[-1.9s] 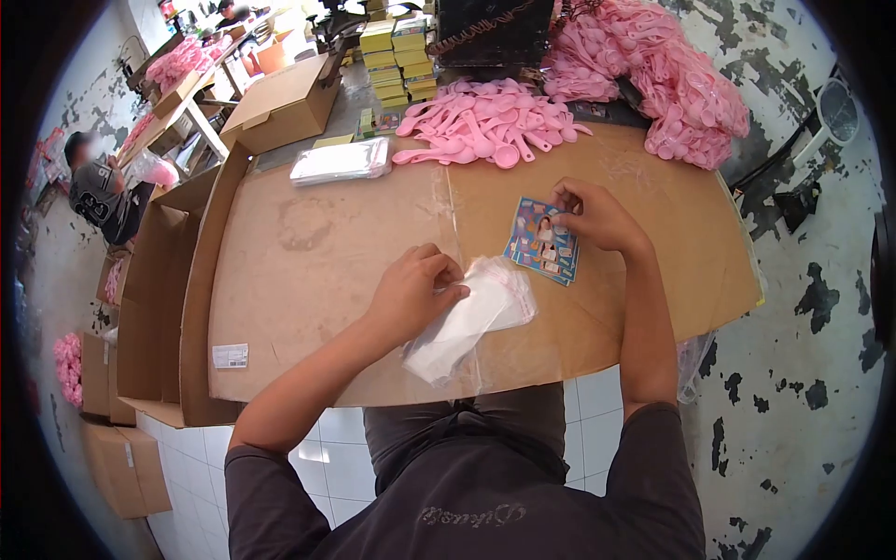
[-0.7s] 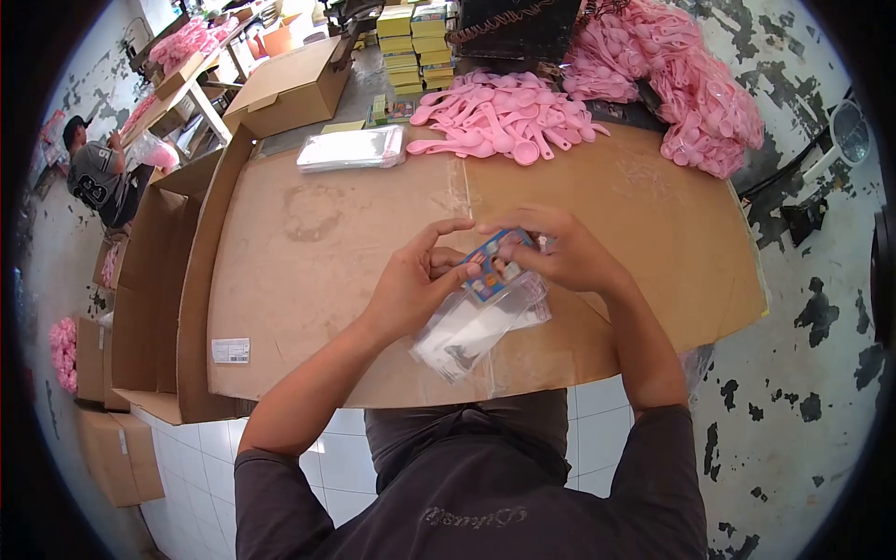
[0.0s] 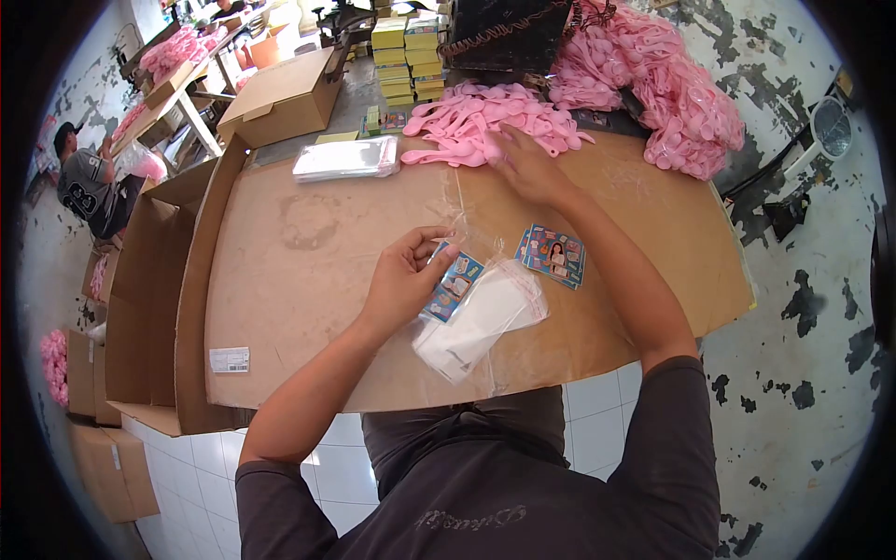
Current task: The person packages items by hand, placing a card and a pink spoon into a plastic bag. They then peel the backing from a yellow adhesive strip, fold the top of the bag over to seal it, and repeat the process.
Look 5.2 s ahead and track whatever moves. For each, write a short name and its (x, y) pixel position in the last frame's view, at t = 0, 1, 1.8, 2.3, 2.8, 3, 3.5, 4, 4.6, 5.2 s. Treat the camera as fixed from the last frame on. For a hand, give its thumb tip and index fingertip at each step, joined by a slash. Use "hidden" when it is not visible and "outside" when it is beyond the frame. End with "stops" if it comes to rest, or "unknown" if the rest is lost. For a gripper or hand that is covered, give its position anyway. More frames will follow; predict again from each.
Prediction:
blue picture card with yellow back: (451, 286) (458, 286) (448, 311) (435, 322) (428, 319) (466, 307) (506, 241) (483, 315) (452, 307) (450, 301)
clear plastic bag: (447, 295) (454, 294) (448, 303) (445, 306) (440, 301) (465, 295) (506, 231) (483, 299) (457, 290) (457, 283)
pink plastic spoon: hidden hidden (466, 254) (446, 301) (437, 297) (461, 291) (514, 220) hidden hidden hidden
left hand: (456, 253)/(453, 236) (463, 261)/(463, 242) (459, 256)/(466, 246) (460, 260)/(469, 247) (456, 257)/(468, 247) (458, 257)/(468, 235) (506, 268)/(491, 201) (500, 262)/(493, 215) (478, 266)/(469, 217) (470, 275)/(466, 228)
right hand: (494, 158)/(494, 132) (483, 187)/(479, 174) (487, 230)/(481, 201) (486, 262)/(471, 246) (479, 251)/(466, 241) (492, 259)/(478, 248) (531, 201)/(525, 190) (505, 230)/(510, 217) (488, 212)/(492, 199) (495, 211)/(496, 202)

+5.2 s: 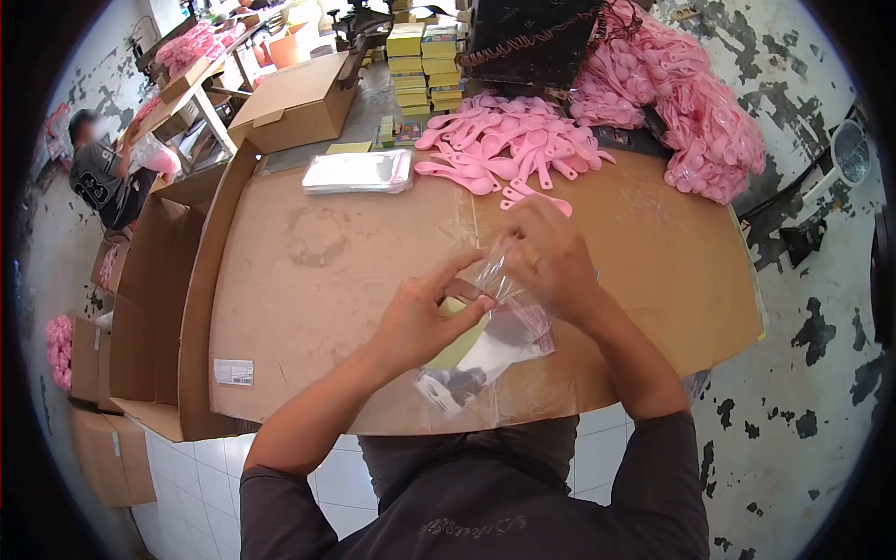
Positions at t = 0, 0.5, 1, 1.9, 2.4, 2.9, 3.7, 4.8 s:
blue picture card with yellow back: (458, 336) (462, 318) (483, 313) (491, 312) (485, 309) (457, 304) hidden hidden
clear plastic bag: (466, 318) (459, 300) (483, 305) (491, 307) (485, 304) (455, 298) hidden hidden
pink plastic spoon: hidden (460, 275) (488, 269) (499, 271) (494, 264) (459, 250) hidden hidden
blue picture card with yellow back: (584, 289) (584, 289) (584, 289) (584, 289) (584, 289) (584, 289) (565, 262) (534, 263)
left hand: (480, 309)/(479, 258) (460, 267)/(468, 267) (471, 273)/(475, 254) (459, 278)/(471, 270) (463, 268)/(464, 251) (427, 290)/(430, 281) (488, 317)/(481, 312) (481, 294)/(471, 254)
right hand: (510, 244)/(510, 236) (666, 183)/(667, 166) (498, 273)/(485, 257) (519, 270)/(507, 265) (510, 278)/(498, 247) (544, 276)/(533, 245) (580, 257)/(573, 244) (551, 254)/(544, 232)

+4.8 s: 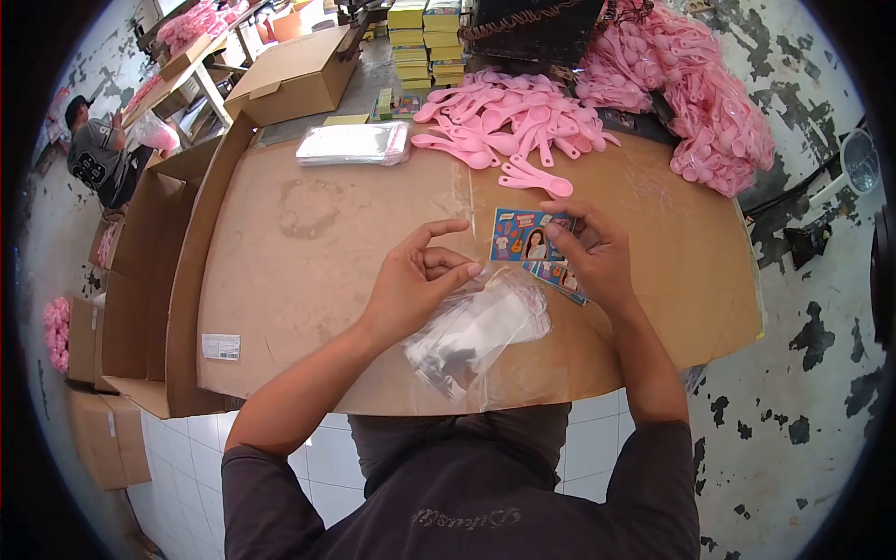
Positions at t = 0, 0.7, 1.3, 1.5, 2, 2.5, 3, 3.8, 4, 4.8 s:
blue picture card with yellow back: (529, 237) (479, 271) (441, 304) (434, 300) (448, 308) (406, 370) (407, 387) (627, 301) (592, 333) (453, 296)
clear plastic bag: (455, 322) (454, 323) (452, 302) (450, 300) (449, 317) (419, 356) (427, 340) (571, 211) (553, 242) (461, 256)
pink plastic spoon: hidden (535, 172) (521, 173) (526, 189) (488, 230) (426, 356) (432, 354) (573, 269) (546, 311) (455, 317)
left hand: (473, 270)/(465, 227) (472, 267)/(465, 226) (467, 266)/(470, 239) (464, 257)/(466, 229) (467, 259)/(472, 240) (465, 256)/(472, 245) (448, 207)/(470, 201) (546, 206)/(538, 119) (541, 199)/(547, 155) (442, 220)/(455, 192)
right hand: (549, 231)/(542, 208) (515, 263)/(507, 244) (544, 172)/(536, 157) (535, 182)/(530, 153) (502, 219)/(511, 169) (504, 296)/(472, 279) (467, 301)/(450, 296) (587, 129)/(576, 107) (575, 137)/(571, 111) (669, 198)/(658, 202)

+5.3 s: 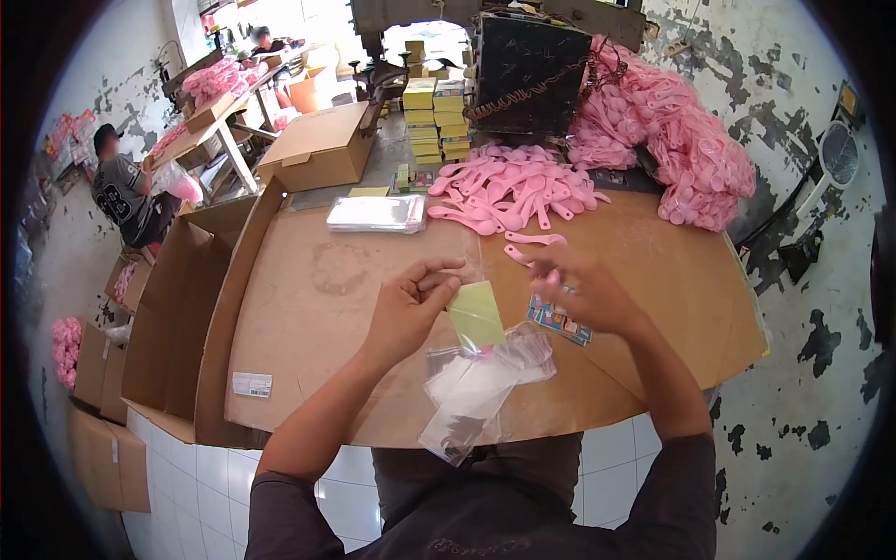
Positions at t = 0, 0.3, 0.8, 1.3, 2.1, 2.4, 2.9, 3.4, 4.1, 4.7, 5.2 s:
blue picture card with yellow back: (475, 315) (482, 313) (487, 316) (490, 323) (483, 303) (313, 250) hidden hidden hidden hidden hidden
clear plastic bag: (476, 314) (483, 314) (487, 320) (490, 327) (483, 308) (318, 260) hidden hidden hidden hidden hidden
pink plastic spoon: (484, 350) (484, 347) (478, 353) (483, 360) (479, 345) (336, 298) hidden hidden hidden hidden hidden
blue picture card with yellow back: (556, 316) (556, 316) (556, 316) (556, 316) (556, 316) (556, 316) (556, 316) (556, 316) (556, 316) (567, 309) (512, 298)
clear plastic bag: hidden hidden hidden hidden (470, 405) (470, 405) (470, 405) (456, 390) (465, 368) stops
left hand: (454, 283)/(461, 265) (461, 287)/(463, 265) (466, 292)/(471, 280) (460, 298)/(471, 287) (466, 303)/(470, 283) (288, 268)/(296, 253) (460, 362)/(457, 336) (468, 353)/(458, 342) (465, 332)/(461, 328) (464, 320)/(464, 307) (473, 325)/(467, 297)
right hand: (536, 288)/(528, 264) (495, 293)/(484, 275) (503, 288)/(494, 279) (513, 289)/(500, 285) (507, 301)/(495, 271) (528, 511)/(524, 510) (530, 344)/(532, 338) (523, 340)/(525, 331) (575, 315)/(580, 296) (576, 303)/(577, 283) (525, 301)/(517, 278)

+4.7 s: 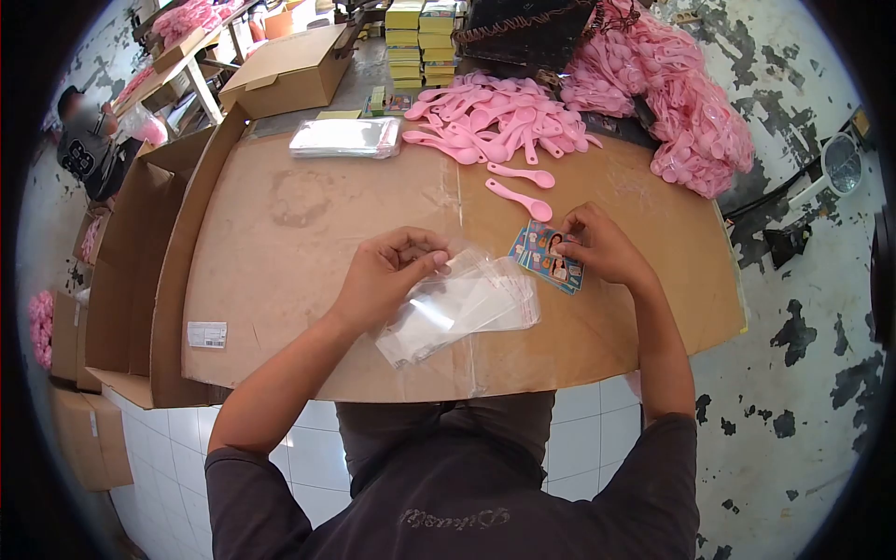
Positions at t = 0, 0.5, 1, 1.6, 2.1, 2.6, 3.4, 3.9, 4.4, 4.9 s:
blue picture card with yellow back: (553, 253) (498, 235) (489, 267) (457, 267) (451, 242) (434, 282) (442, 306) (454, 313) (483, 263) (479, 298)
clear plastic bag: (434, 305) (436, 307) (433, 314) (434, 303) (424, 279) (429, 285) (443, 297) (449, 303) (485, 250) (484, 286)
pink plastic spoon: (521, 199) (521, 199) (521, 199) (521, 199) (521, 199) (510, 195) (466, 244) (445, 302) (488, 230) (463, 227)
left hand: (440, 257)/(439, 242) (450, 262)/(444, 231) (456, 278)/(454, 229) (449, 260)/(439, 214) (449, 258)/(445, 220) (447, 260)/(450, 235) (457, 262)/(464, 243) (452, 266)/(467, 232) (483, 234)/(487, 183) (490, 252)/(489, 204)
right hand: (563, 248)/(566, 225) (513, 239)/(505, 212) (506, 264)/(484, 247) (482, 270)/(476, 239) (485, 234)/(482, 215) (514, 197)/(512, 181) (486, 218)/(484, 196) (491, 242)/(486, 233) (525, 196)/(520, 177) (504, 207)/(505, 192)

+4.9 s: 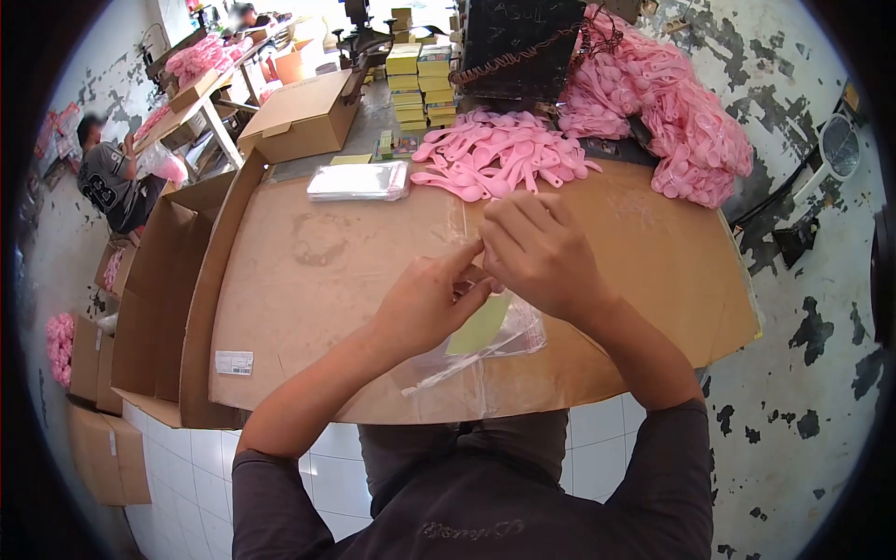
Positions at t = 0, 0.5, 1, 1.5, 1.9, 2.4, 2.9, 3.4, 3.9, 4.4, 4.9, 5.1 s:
blue picture card with yellow back: (479, 325) (452, 302) (464, 299) (470, 297) (476, 304) (474, 306) (470, 292) (197, 228) hidden hidden hidden hidden
clear plastic bag: (480, 314) (453, 278) (464, 291) (470, 292) (476, 299) (474, 302) (470, 288) (197, 221) hidden hidden hidden hidden
pink plastic spoon: (458, 263) (445, 260) (454, 264) (457, 259) (461, 261) (465, 263) (453, 255) (198, 203) hidden hidden hidden hidden
blue picture card with yellow back: (558, 288) (558, 288) (558, 288) (558, 288) (558, 288) (558, 288) (558, 288) (558, 288) (563, 278) (535, 269) (516, 274) (514, 269)
clear plastic bag: hidden hidden hidden hidden hidden hidden hidden (441, 341) (452, 337) (451, 319) (446, 326) (448, 333)
left hand: (487, 283)/(485, 239) (444, 258)/(451, 252) (448, 263)/(455, 256) (450, 265)/(459, 257) (447, 273)/(457, 256) (450, 273)/(459, 262) (444, 261)/(449, 239) (226, 253)/(243, 225) (461, 306)/(454, 291) (461, 288)/(461, 275) (460, 288)/(458, 273) (467, 296)/(465, 275)
right hand: (496, 242)/(495, 229) (663, 204)/(661, 191) (478, 273)/(472, 252) (494, 261)/(485, 251) (499, 260)/(487, 255) (494, 268)/(487, 261) (496, 284)/(481, 253) (560, 269)/(561, 244) (563, 264)/(562, 253) (540, 257)/(540, 247) (519, 268)/(516, 255) (518, 259)/(517, 246)

